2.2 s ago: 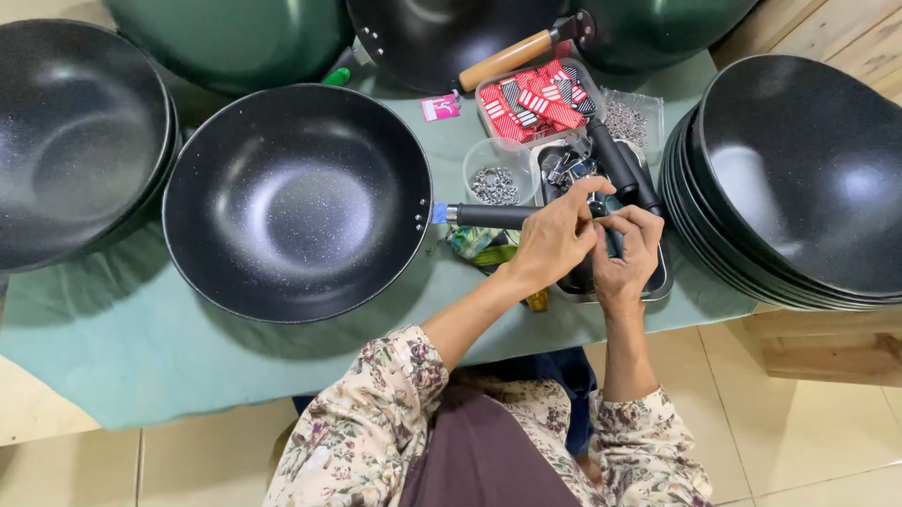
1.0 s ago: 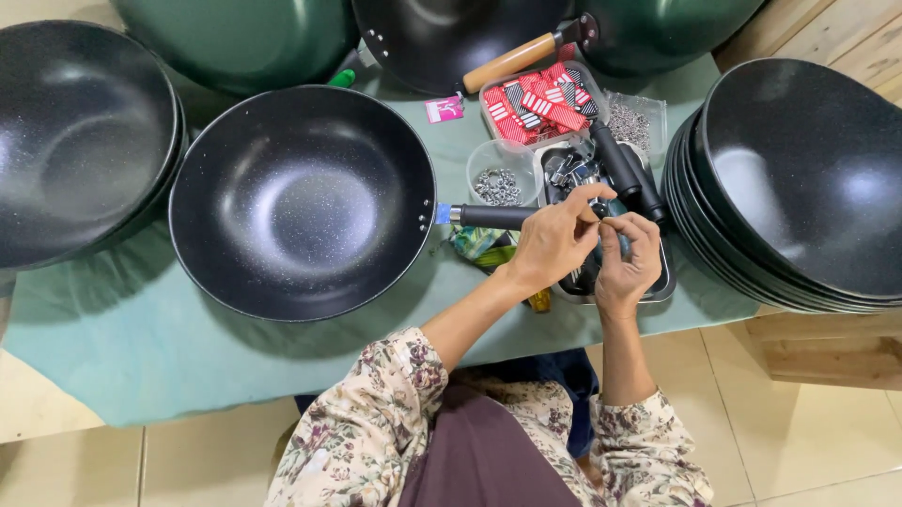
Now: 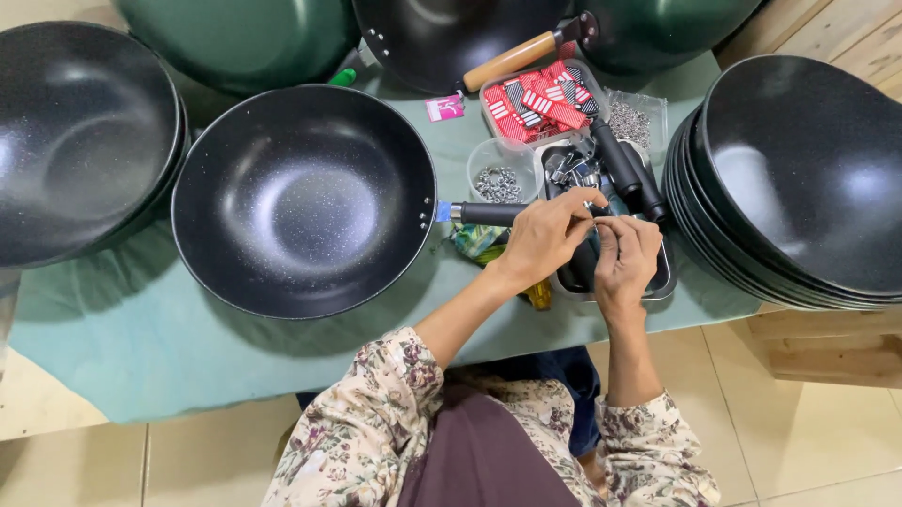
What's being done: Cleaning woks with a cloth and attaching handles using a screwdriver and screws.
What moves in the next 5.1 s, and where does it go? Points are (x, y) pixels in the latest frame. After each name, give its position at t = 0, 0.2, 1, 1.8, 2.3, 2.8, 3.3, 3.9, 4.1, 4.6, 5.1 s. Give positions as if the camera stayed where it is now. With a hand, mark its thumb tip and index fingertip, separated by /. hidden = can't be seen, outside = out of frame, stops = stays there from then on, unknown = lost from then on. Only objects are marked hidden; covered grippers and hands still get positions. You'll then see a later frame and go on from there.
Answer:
green patterned cloth: (481, 244) (481, 244) (475, 250) (541, 192) (454, 190) (465, 192) (532, 190) (510, 261) (501, 268) (493, 251) (485, 261)
left hand: (587, 220)/(602, 200) (572, 223)/(581, 203) (466, 274)/(473, 259) (468, 245)/(465, 224) (456, 226)/(464, 230) (454, 224)/(458, 233) (456, 222)/(470, 220) (454, 219)/(468, 217) (453, 219)/(471, 217) (446, 220)/(467, 219) (453, 225)/(466, 219)
right hand: (603, 223)/(600, 221) (603, 218)/(601, 211) (497, 276)/(485, 235) (565, 231)/(561, 199) (452, 226)/(458, 201) (458, 226)/(467, 203) (515, 226)/(533, 205) (515, 274)/(526, 266) (518, 268)/(524, 252) (513, 237)/(516, 225) (507, 243)/(502, 237)

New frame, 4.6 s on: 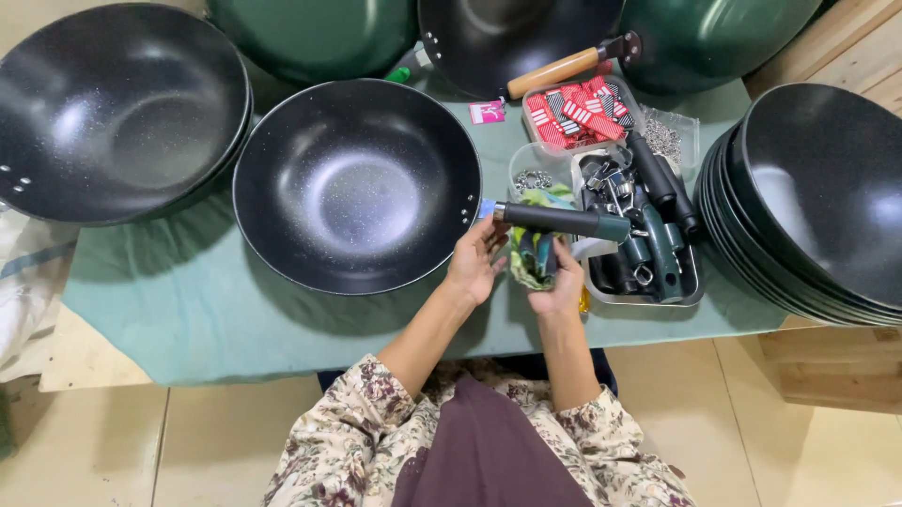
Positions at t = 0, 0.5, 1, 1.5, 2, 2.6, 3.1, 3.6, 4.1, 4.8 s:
green wok with black interior and black handle: (358, 187) (358, 187) (358, 187) (358, 187) (358, 187) (358, 187) (358, 187) (360, 204) (380, 226) (429, 216)
green patterned cloth: (536, 246) (526, 256) (518, 255) (639, 221) (518, 183) (527, 185) (516, 189) (497, 185) (532, 210) (468, 169)
left hand: (488, 216)/(505, 218) (494, 222)/(504, 218) (495, 230)/(503, 231) (498, 231)/(505, 221) (495, 226)/(500, 228) (476, 212)/(516, 212) (505, 263)/(502, 238) (467, 264)/(463, 246) (481, 276)/(485, 255) (431, 226)/(437, 209)
right hand: (552, 237)/(555, 226) (545, 242)/(540, 237) (537, 242)/(529, 241) (623, 254)/(649, 225) (522, 218)/(520, 200) (531, 220)/(530, 203) (515, 224)/(513, 206) (502, 223)/(495, 202) (520, 241)/(522, 225) (456, 232)/(471, 200)

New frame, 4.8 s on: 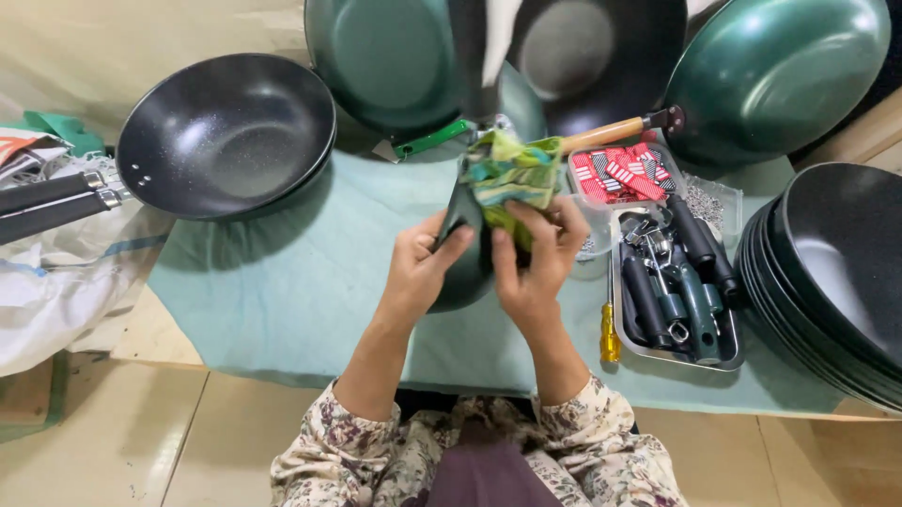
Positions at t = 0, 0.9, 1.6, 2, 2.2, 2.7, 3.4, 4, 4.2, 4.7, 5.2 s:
green wok with black interior and black handle: (476, 211) (417, 195) (396, 204) (417, 179) (428, 179) (420, 185) (424, 185) (420, 189) (417, 188) (414, 194) (411, 201)
green patterned cloth: (513, 176) (385, 37) (378, 47) (333, 119) (370, 92) (522, 147) (414, 97) (382, 107) (340, 192) (422, 194) (494, 239)
left hand: (477, 221)/(483, 211) (349, 268)/(366, 271) (254, 186)/(280, 186) (294, 229)/(304, 222) (310, 236)/(315, 231) (313, 237)/(318, 231) (324, 227)/(328, 229) (319, 233)/(335, 231) (305, 226)/(330, 220) (306, 235)/(330, 244) (314, 244)/(329, 254)
right hand: (497, 228)/(512, 201) (395, 38)/(394, 40) (399, 66)/(386, 48) (331, 159)/(324, 132) (371, 125)/(366, 101) (534, 154)/(526, 148) (413, 147)/(407, 117) (381, 152)/(376, 126) (335, 237)/(324, 218) (412, 237)/(417, 209) (475, 274)/(492, 247)

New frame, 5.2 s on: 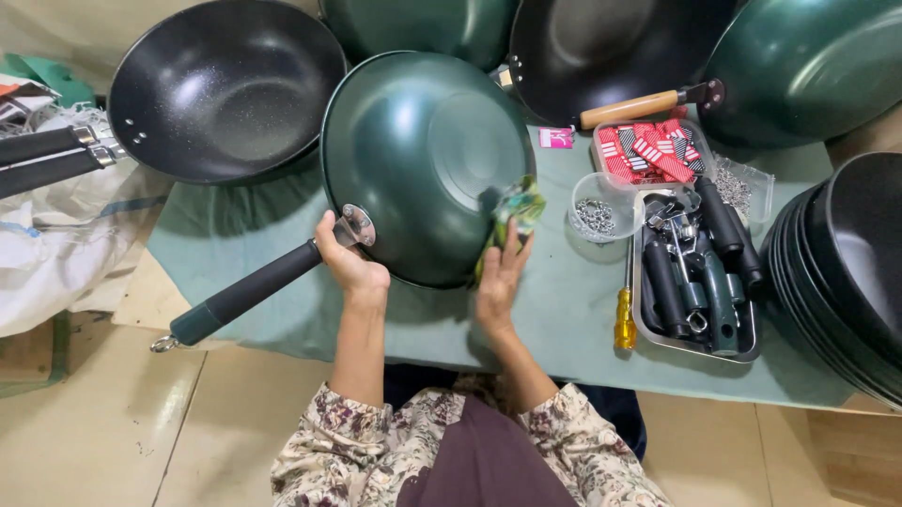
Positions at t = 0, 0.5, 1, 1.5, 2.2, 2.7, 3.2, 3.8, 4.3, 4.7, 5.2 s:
green patterned cloth: (516, 214) (441, 198) (433, 155) (515, 95) (489, 42) (548, 164) (543, 146) (525, 183) (432, 197) (409, 244) (463, 204)
left hand: (327, 212)/(342, 224) (328, 220)/(344, 221) (330, 216)/(347, 219) (334, 218)/(350, 221) (351, 229)/(359, 234) (349, 221)/(355, 234) (350, 225)/(354, 235) (353, 226)/(358, 235) (355, 224)/(360, 238) (350, 225)/(357, 232) (350, 230)/(356, 245)
right hand: (493, 250)/(513, 223) (435, 241)/(437, 212) (430, 205)/(432, 170) (501, 134)/(514, 106) (503, 55)/(492, 46) (543, 193)/(552, 171) (536, 175)/(544, 151) (524, 222)/(527, 192) (426, 244)/(429, 217) (401, 280)/(397, 265) (442, 255)/(458, 222)

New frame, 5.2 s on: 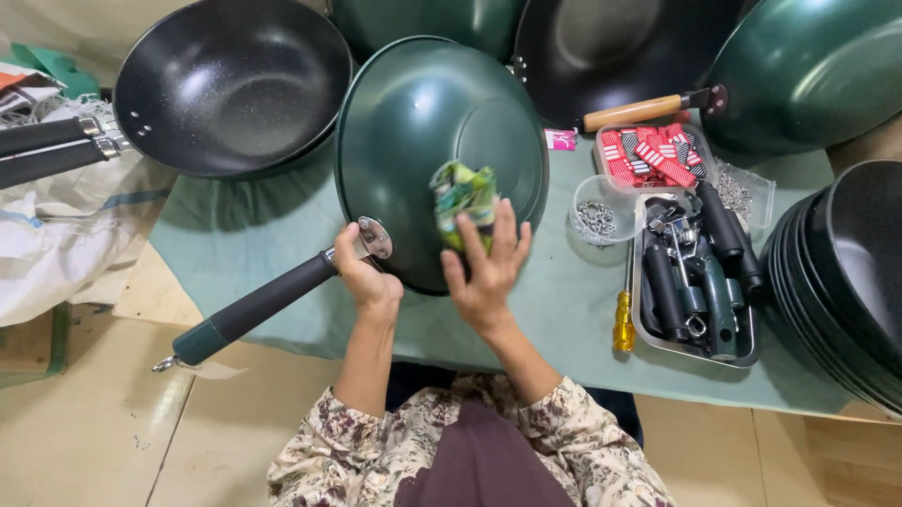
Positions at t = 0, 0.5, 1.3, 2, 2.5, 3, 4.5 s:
green wok with black interior and black handle: (443, 163) (440, 163) (462, 160) (480, 157) (474, 159) (432, 173) (438, 172)
green patterned cloth: (465, 201) (544, 184) (442, 178) (425, 119) (524, 23) (543, 148) (459, 249)
left hand: (352, 226)/(358, 240) (351, 225)/(357, 242) (365, 230)/(369, 242) (380, 235)/(379, 245) (378, 238)/(376, 252) (344, 238)/(349, 252) (351, 240)/(356, 252)
right hand: (444, 252)/(459, 219) (522, 221)/(544, 194) (431, 234)/(437, 200) (420, 176)/(417, 144) (536, 44)/(524, 29) (552, 164)/(545, 158) (433, 289)/(452, 258)

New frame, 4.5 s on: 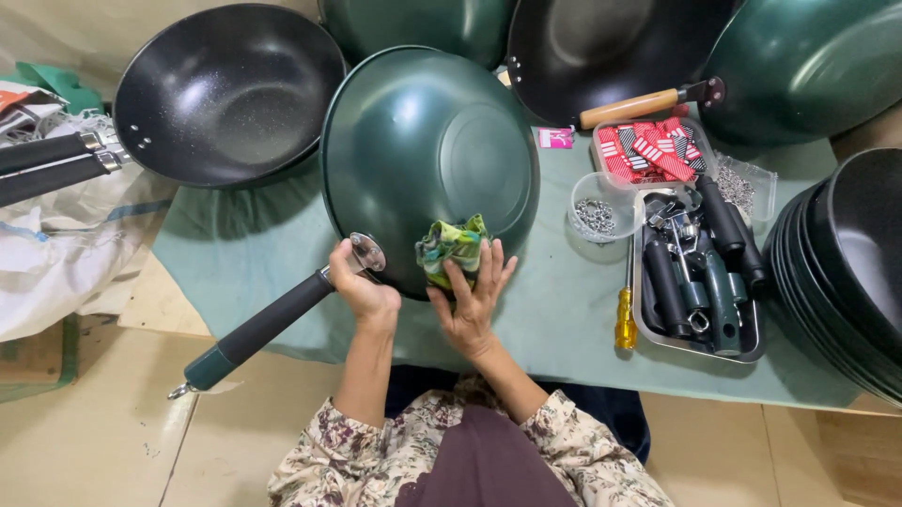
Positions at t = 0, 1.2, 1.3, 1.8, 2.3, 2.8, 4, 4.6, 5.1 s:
green wok with black interior and black handle: (430, 172) (465, 157) (465, 157) (470, 157) (471, 178) (495, 169) (479, 240) (469, 239) (463, 213)
green patterned cloth: (452, 248) (383, 193) (387, 176) (366, 170) (440, 15) (606, 57) (588, 278) (541, 310) (545, 265)
left hand: (346, 242)/(351, 254) (365, 237)/(377, 224) (371, 238)/(370, 248) (372, 240)/(378, 261) (376, 248)/(376, 260) (366, 239)/(370, 248) (348, 165)/(361, 156) (366, 202)/(360, 178) (373, 222)/(351, 182)
right hand: (428, 288)/(446, 257) (383, 248)/(370, 216) (387, 235)/(380, 198) (364, 220)/(352, 200) (449, 32)/(446, 23) (616, 57)/(602, 70) (594, 303)/(600, 288) (542, 333)/(545, 316) (549, 292)/(548, 272)

